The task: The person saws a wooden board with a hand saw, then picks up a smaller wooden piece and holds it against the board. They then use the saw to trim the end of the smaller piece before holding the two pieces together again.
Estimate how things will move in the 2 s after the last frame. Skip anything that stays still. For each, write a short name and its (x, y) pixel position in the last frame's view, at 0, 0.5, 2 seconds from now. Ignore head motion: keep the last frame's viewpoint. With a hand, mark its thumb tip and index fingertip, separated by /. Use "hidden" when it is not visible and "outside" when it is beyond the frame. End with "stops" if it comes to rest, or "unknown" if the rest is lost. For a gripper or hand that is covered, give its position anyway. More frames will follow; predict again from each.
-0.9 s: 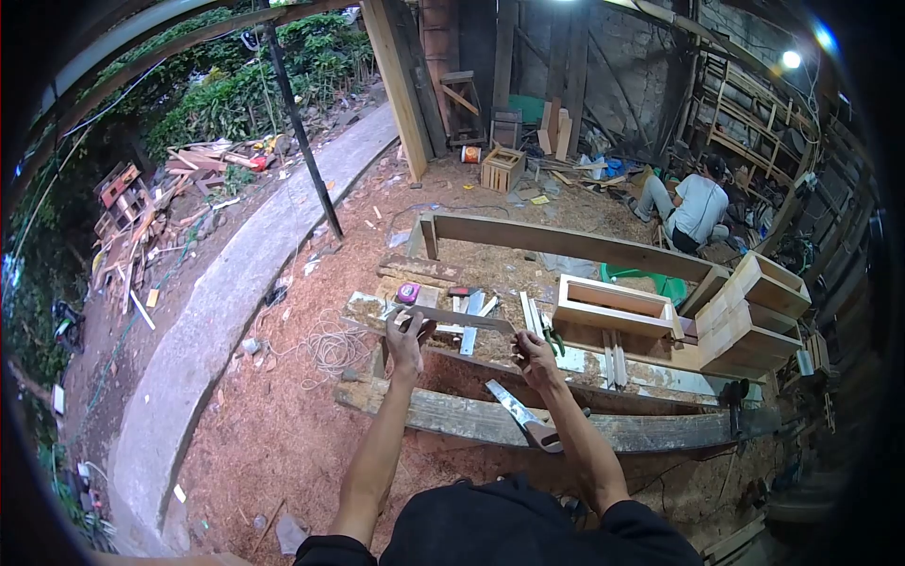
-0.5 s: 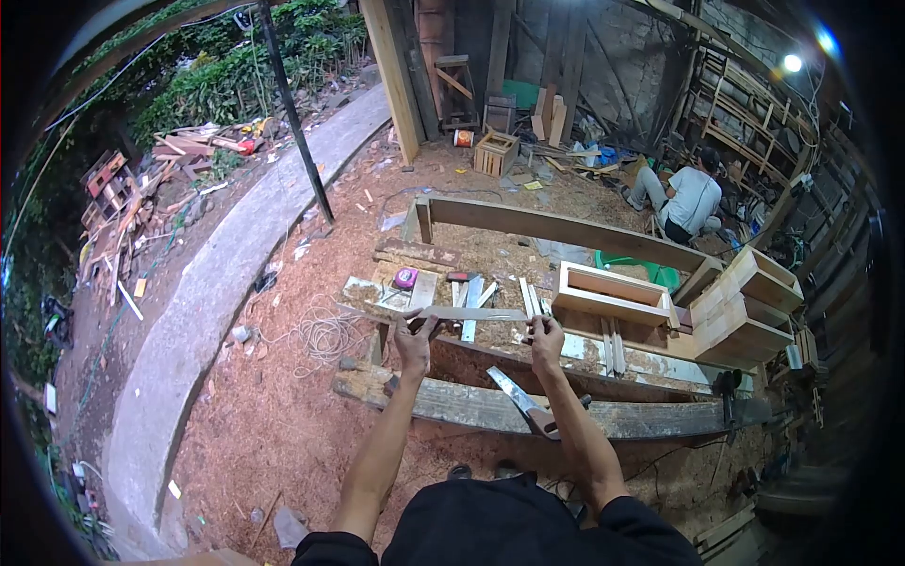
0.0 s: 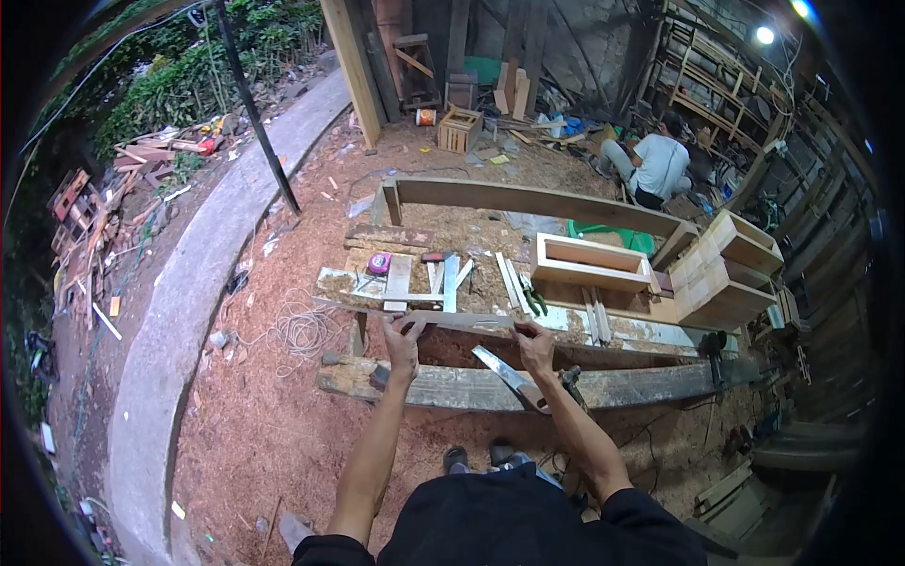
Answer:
thin wooden strip: (458, 320) (477, 379) (489, 337)
hand saw with brown handle: (511, 379) (513, 375) (504, 281)
left hand: (417, 318)/(406, 314) (452, 354)/(456, 356) (474, 318)/(474, 319)
right hand: (511, 328)/(512, 325) (543, 379)/(546, 373) (510, 313)/(514, 293)

